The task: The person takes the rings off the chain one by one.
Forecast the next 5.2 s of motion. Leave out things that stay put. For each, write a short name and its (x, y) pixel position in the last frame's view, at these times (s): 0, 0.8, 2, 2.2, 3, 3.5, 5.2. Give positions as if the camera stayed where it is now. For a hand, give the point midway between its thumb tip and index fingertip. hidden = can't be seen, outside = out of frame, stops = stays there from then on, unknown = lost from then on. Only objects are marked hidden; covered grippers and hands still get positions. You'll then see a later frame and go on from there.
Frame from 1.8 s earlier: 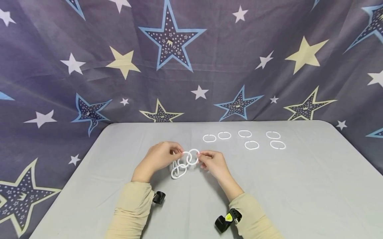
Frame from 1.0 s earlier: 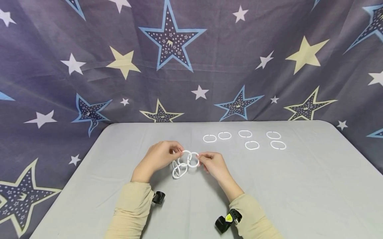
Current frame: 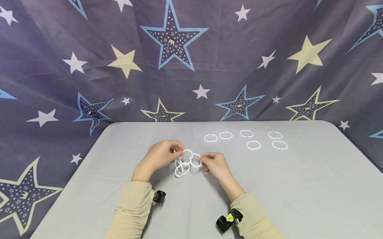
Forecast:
white plastic ring: (196, 160) (198, 159) (207, 152) (210, 151) (217, 143) (225, 142) (234, 144)
right hand: (197, 158) (199, 156) (206, 147) (208, 144) (213, 137) (218, 137) (227, 141)

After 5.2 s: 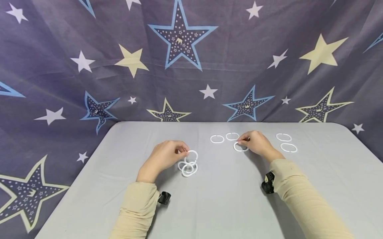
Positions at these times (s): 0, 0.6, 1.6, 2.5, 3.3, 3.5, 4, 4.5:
right hand: (234, 142) (233, 143) (232, 140) (213, 157) (198, 163) (196, 164) stops

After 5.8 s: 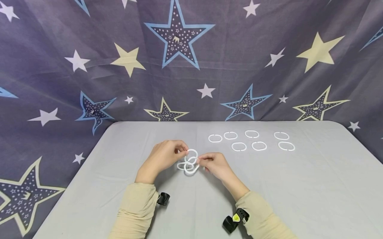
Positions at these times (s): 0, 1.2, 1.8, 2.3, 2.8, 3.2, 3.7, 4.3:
white plastic ring: (185, 166) (187, 173) stops

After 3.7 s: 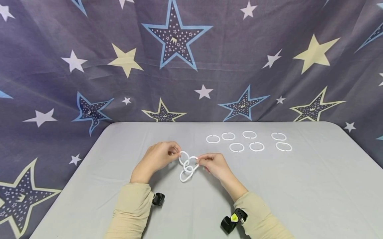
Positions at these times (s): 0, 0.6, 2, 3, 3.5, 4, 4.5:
white plastic ring: (184, 159) (184, 159) (184, 154) (191, 143) (195, 139) stops
left hand: (177, 154) (176, 157) (177, 149) (188, 136) (193, 135) stops

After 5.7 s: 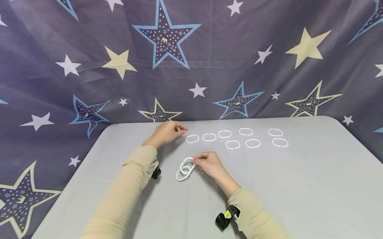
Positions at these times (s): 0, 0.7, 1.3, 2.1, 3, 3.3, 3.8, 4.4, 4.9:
left hand: (183, 130) (180, 141) (174, 158) (175, 171) (174, 169) stops

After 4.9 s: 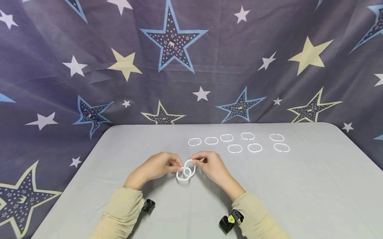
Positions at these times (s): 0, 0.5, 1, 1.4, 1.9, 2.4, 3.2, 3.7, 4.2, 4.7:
white plastic ring: (189, 168) (190, 168) (190, 168) (190, 168) (192, 167) (197, 160) (212, 151) (217, 150) stops
white plastic ring: (184, 174) (184, 174) (184, 174) (184, 174) (183, 172) (184, 171) (184, 168) (184, 168) stops
left hand: (178, 169) (178, 169) (178, 169) (178, 169) (177, 167) (177, 166) (176, 164) stops

